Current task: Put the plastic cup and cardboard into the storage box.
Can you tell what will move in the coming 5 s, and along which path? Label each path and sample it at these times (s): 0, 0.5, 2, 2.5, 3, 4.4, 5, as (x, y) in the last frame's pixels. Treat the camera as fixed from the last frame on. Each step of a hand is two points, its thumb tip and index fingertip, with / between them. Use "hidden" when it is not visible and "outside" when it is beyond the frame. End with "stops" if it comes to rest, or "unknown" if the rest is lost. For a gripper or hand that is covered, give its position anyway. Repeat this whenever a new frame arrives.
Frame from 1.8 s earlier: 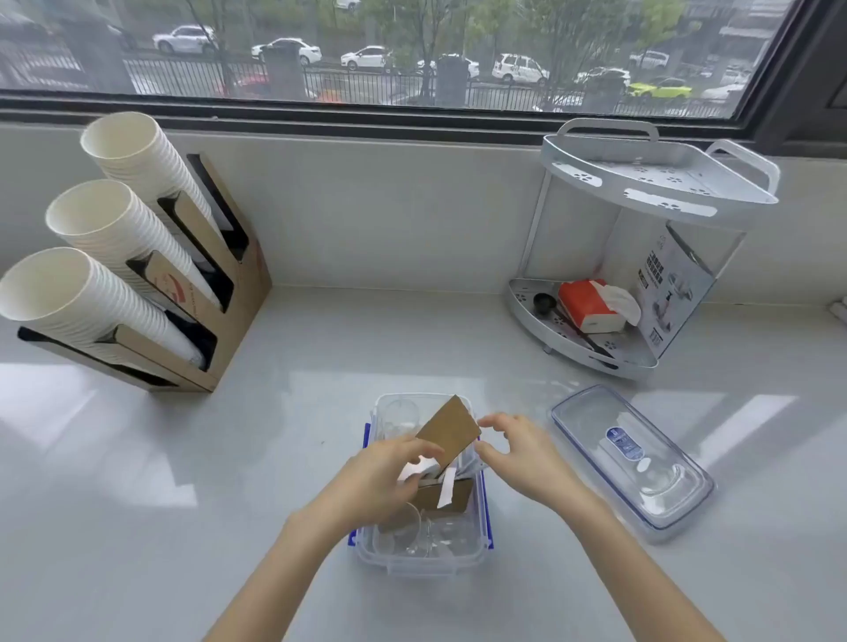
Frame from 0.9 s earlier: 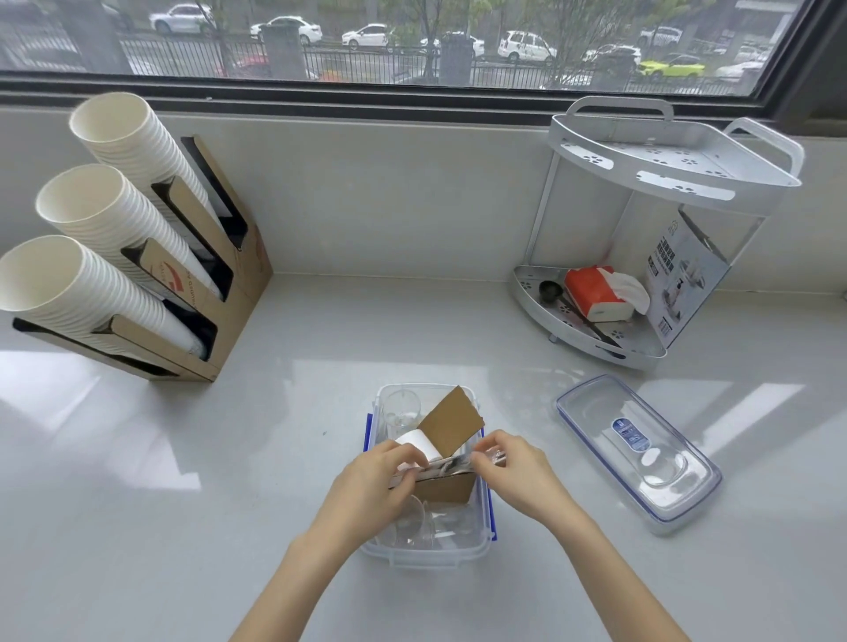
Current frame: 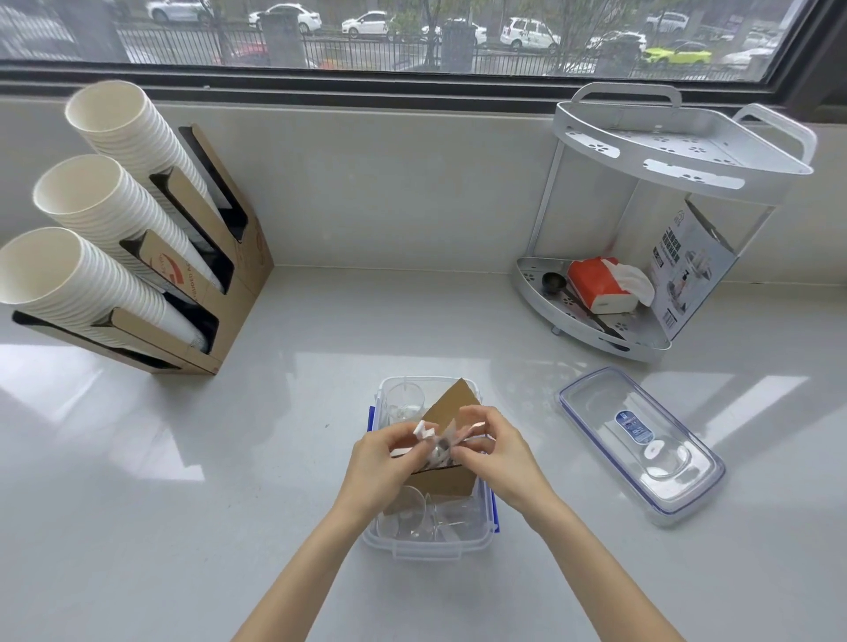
brown cardboard sleeve: (441, 483) (441, 483) (409, 436) (395, 434) (376, 439) (369, 475) (377, 486)
clear plastic cup: (404, 512) (404, 512) (404, 512) (404, 512) (398, 514) (452, 453) (456, 458)
bunch of paper-wrapped straws: (439, 446) (447, 431) (461, 449) (446, 466) stops
wrapped black plastic fork: (445, 445) hidden hidden (457, 475) stops
left hand: (436, 437)/(446, 433) (441, 433)/(459, 421) (387, 414)/(396, 411) (375, 412)/(384, 409) (357, 417)/(365, 411) (360, 449)/(362, 435) (377, 473)/(363, 431)
right hand: (449, 449)/(449, 419) (440, 427)/(445, 435) (467, 423)/(472, 434) (471, 413)/(491, 393) (407, 492)/(404, 480) (477, 431)/(464, 430) (478, 434)/(466, 431)

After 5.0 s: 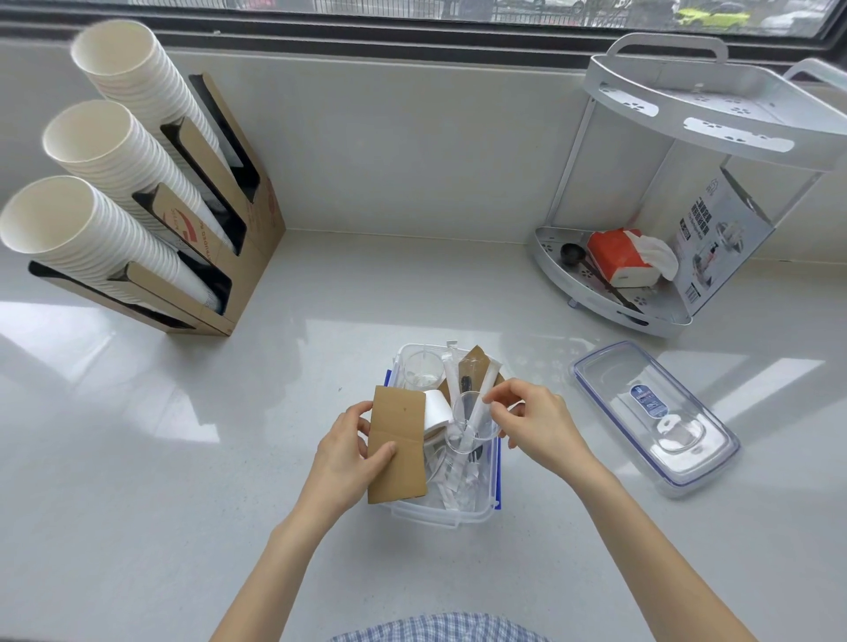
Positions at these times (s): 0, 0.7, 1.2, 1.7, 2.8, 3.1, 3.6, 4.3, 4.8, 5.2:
brown cardboard sleeve: (397, 443) (399, 413) stops
clear plastic cup: (471, 422) (490, 411) (492, 404) (484, 389) (478, 390) (482, 368) (472, 342) (466, 365) (468, 363) (472, 411)
clear plastic cup: (454, 482) (454, 482) (462, 470) (454, 419) (473, 399) (474, 376) (470, 347) (466, 368) (466, 366) (470, 416)
clear plastic cup: (422, 369) (422, 369) (422, 369) (422, 369) (428, 373) (428, 358) (437, 354) (458, 372) (464, 367) (469, 420)
left hand: (392, 435)/(378, 394) (456, 445)/(436, 438) (458, 443)/(459, 435) (464, 433)/(452, 394) (411, 354)/(406, 351) (411, 336)/(406, 340) (411, 344)/(436, 326) (449, 390)/(464, 349) (468, 389)/(465, 337) (437, 412)/(435, 363)
right hand: (493, 401)/(481, 398) (511, 393)/(498, 392) (521, 385)/(505, 383) (501, 372)/(489, 375) (497, 379)/(481, 376) (503, 357)/(487, 353) (486, 333)/(476, 326) (485, 349)/(472, 347) (478, 343)/(469, 346) (486, 389)/(471, 390)

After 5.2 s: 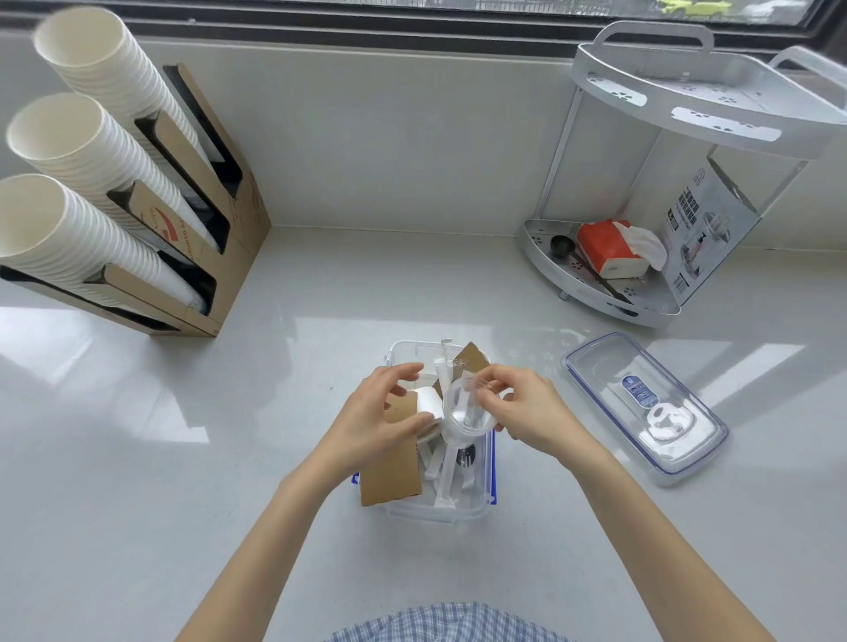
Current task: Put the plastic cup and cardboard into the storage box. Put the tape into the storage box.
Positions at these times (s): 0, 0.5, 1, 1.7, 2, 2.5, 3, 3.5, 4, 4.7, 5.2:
brown cardboard sleeve: (392, 463) (390, 445) (376, 425) (377, 399) (375, 389) (385, 361) (392, 401) (380, 386) (379, 399) (377, 429) (382, 435)
brown cardboard sleeve: (468, 361) (468, 361) (468, 361) (481, 313) (445, 348) (419, 392) (397, 400) (381, 383) (379, 397) (378, 425) (384, 431)
clear plastic cup: (466, 409) (458, 466) (460, 479) stops
clear plastic cup: (464, 414) (457, 470) (460, 482) stops
clear plastic cup: (463, 418) (457, 472) (459, 484) stops
left hand: (430, 410)/(428, 360) (391, 432)/(379, 388) (380, 414)/(378, 398) (371, 384)/(382, 378) (366, 372)/(384, 360) (388, 364)/(396, 341) (415, 400)/(423, 376) (391, 387)/(413, 380) (388, 397)/(388, 411) (385, 423)/(384, 403) (389, 424)/(381, 400)
right hand: (480, 386)/(464, 387) (461, 439)/(450, 432) (492, 358)/(495, 352) (526, 299)/(513, 290) (496, 308)/(480, 299) (456, 339)/(438, 331) (421, 343)/(420, 339) (379, 356)/(381, 344) (381, 373)/(380, 361) (382, 390)/(382, 369) (404, 379)/(396, 368)

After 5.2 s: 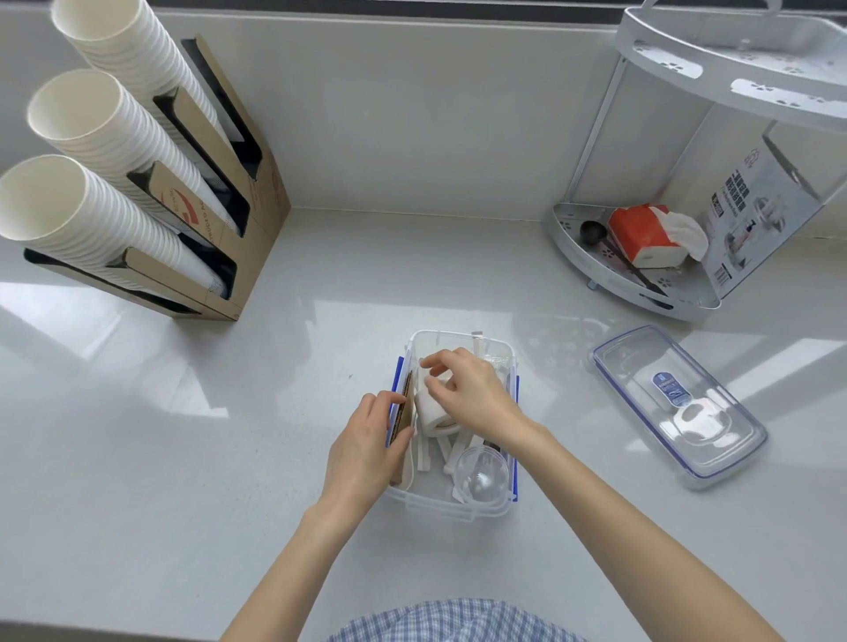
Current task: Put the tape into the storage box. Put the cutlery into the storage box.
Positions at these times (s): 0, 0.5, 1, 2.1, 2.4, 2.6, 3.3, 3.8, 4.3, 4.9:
brown cardboard sleeve: (401, 426) (404, 428) (398, 457) stops
brown cardboard sleeve: (405, 426) (408, 428) (402, 457) stops
clear plastic cup: (482, 475) (482, 475) (482, 475) (482, 475) (482, 475) (472, 473) (396, 393) (401, 393) (414, 403) (409, 400)
clear plastic cup: (482, 478) (482, 478) (482, 478) (482, 478) (482, 478) (473, 476) (400, 396) (404, 395) (417, 404) (411, 402)
clear plastic cup: (480, 481) (480, 481) (480, 481) (480, 481) (480, 481) (474, 478) (404, 397) (407, 396) (420, 405) (414, 403)
white tape roll: (435, 408) (447, 406) (441, 390) (448, 371) stops
left hand: (409, 416)/(401, 391) (418, 408)/(405, 377) (445, 396)/(436, 358) (451, 369)/(439, 357) (490, 450)/(481, 427) (476, 434)/(474, 433) (381, 368)/(385, 371) (382, 366)/(385, 372) (400, 373)/(400, 380) (391, 376)/(393, 388)
right hand: (425, 371)/(416, 359) (466, 406)/(458, 385) (450, 400)/(440, 359) (467, 350)/(460, 345) (477, 365)/(466, 360) (478, 371)/(467, 365) (420, 429)/(434, 411) (415, 439)/(437, 418) (402, 447)/(430, 415) (437, 439)/(450, 425)

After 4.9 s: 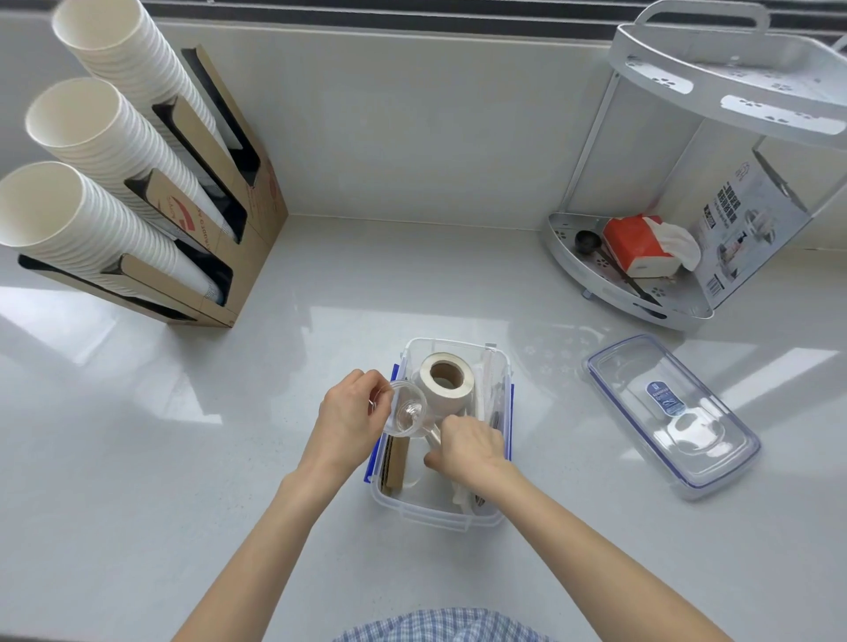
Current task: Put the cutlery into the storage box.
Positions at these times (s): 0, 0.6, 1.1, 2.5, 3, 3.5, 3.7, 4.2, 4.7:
clear plastic cup: (404, 409) (405, 407) (431, 438) (424, 445) (424, 440) (436, 434) (436, 430) (419, 479) hidden
clear plastic cup: (406, 410) (407, 408) (431, 440) (423, 448) (423, 443) (435, 434) (435, 430) (418, 481) hidden
clear plastic cup: (409, 412) (410, 410) (431, 443) (423, 452) (423, 447) (435, 434) (435, 430) (418, 484) hidden
bunch of paper-wrapped straws: (457, 457) (459, 442) (511, 413) (521, 413) (523, 411) (518, 414) (517, 419) (529, 421) (557, 410)
white plastic spoon: hidden (442, 415) (501, 397) (504, 408) (505, 407) (504, 408) (505, 408) (517, 406) (540, 404)
left hand: (386, 384)/(388, 396) (386, 383)/(387, 396) (425, 397)/(427, 396) (420, 404)/(425, 406) (430, 397)/(430, 388) (457, 432)/(442, 416) (439, 432)/(437, 427) (430, 428)/(433, 433) (492, 419)/(467, 416)
right hand: (432, 448)/(446, 433) (444, 419)/(448, 430) (492, 385)/(490, 414) (490, 394)/(472, 410) (492, 393)/(473, 407) (493, 395)/(474, 408) (493, 395)/(474, 405) (508, 392)/(484, 397) (529, 388)/(503, 391)

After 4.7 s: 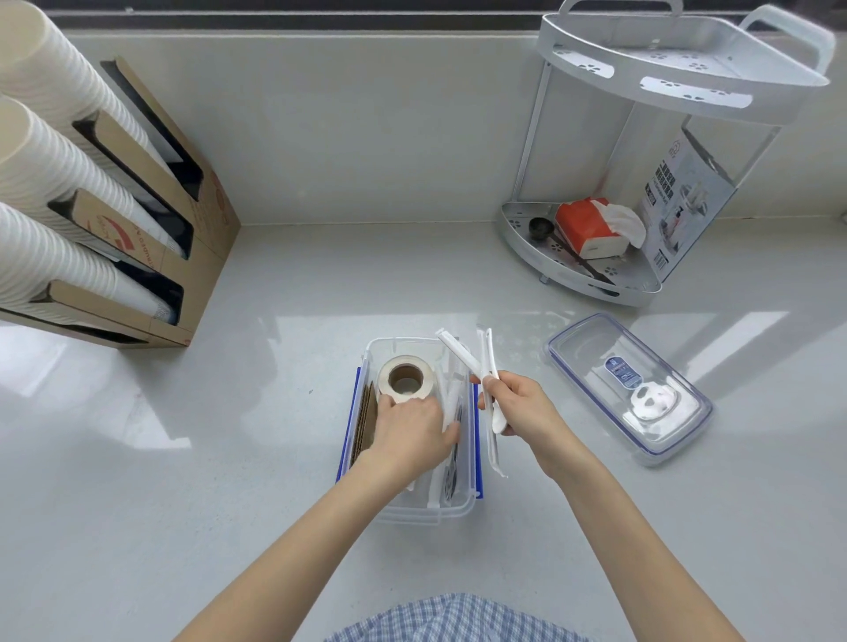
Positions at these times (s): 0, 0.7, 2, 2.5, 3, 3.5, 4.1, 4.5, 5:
bunch of paper-wrapped straws: (484, 393) (486, 392) (401, 374) (383, 383) (344, 354) (338, 356) (375, 389) (417, 380) (446, 428)
wrapped black plastic fork: (453, 469) (453, 469) (415, 447) (411, 423) (394, 365) (405, 381) (483, 385) (519, 400) (491, 411)
white plastic spoon: (495, 390) (499, 399) (430, 381) (471, 354) (449, 389) (457, 381) (537, 333) (534, 325) (468, 348)
left hand: (455, 410)/(432, 410) (464, 427)/(454, 417) (444, 369)/(436, 384) (378, 351)/(391, 358) (328, 332)/(341, 331) (313, 335)/(322, 336) (373, 341)/(374, 341) (444, 367)/(449, 369) (475, 414)/(481, 416)
right hand: (486, 376)/(462, 382) (490, 385)/(467, 387) (425, 382)/(415, 414) (467, 364)/(441, 365) (427, 384)/(413, 389) (443, 384)/(437, 390) (514, 342)/(509, 357) (493, 343)/(489, 337) (439, 377)/(432, 370)

